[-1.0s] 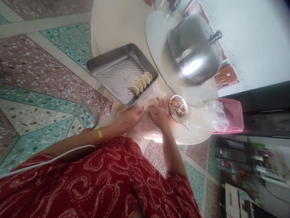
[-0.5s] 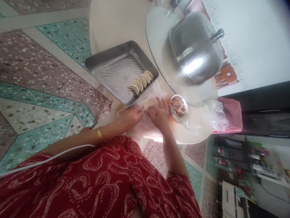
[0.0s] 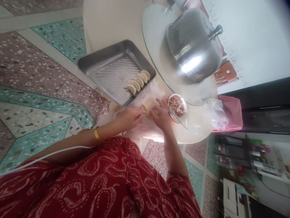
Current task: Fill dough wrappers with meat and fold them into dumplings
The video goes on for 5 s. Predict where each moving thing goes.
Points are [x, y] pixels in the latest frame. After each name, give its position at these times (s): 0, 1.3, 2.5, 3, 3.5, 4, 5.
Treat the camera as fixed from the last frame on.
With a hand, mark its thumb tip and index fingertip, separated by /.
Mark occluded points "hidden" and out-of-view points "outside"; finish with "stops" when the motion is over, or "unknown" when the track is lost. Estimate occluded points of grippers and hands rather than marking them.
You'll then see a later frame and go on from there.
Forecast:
round pale dough wrapper: [149, 106] [149, 106] [149, 106] [148, 106] [148, 105] [150, 107] [155, 119]
left hand: [143, 115]/[144, 116] [138, 117]/[144, 112] [137, 119]/[142, 117] [138, 119]/[142, 117] [141, 115]/[143, 112] [139, 116]/[142, 114] [153, 91]/[171, 102]
right hand: [151, 110]/[151, 111] [148, 114]/[147, 115] [147, 114]/[147, 115] [151, 111]/[150, 113] [148, 111]/[147, 112] [157, 103]/[156, 104] [162, 120]/[158, 120]

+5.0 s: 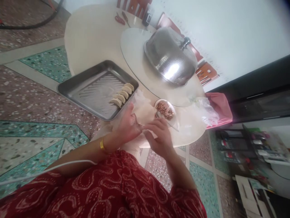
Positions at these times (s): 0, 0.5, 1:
round pale dough wrapper: [140, 128] [149, 133] [148, 132]
left hand: [134, 102]/[153, 109] [143, 117]/[159, 128] [145, 118]/[160, 127]
right hand: [145, 128]/[142, 129] [161, 123]/[156, 124] [158, 125]/[156, 126]

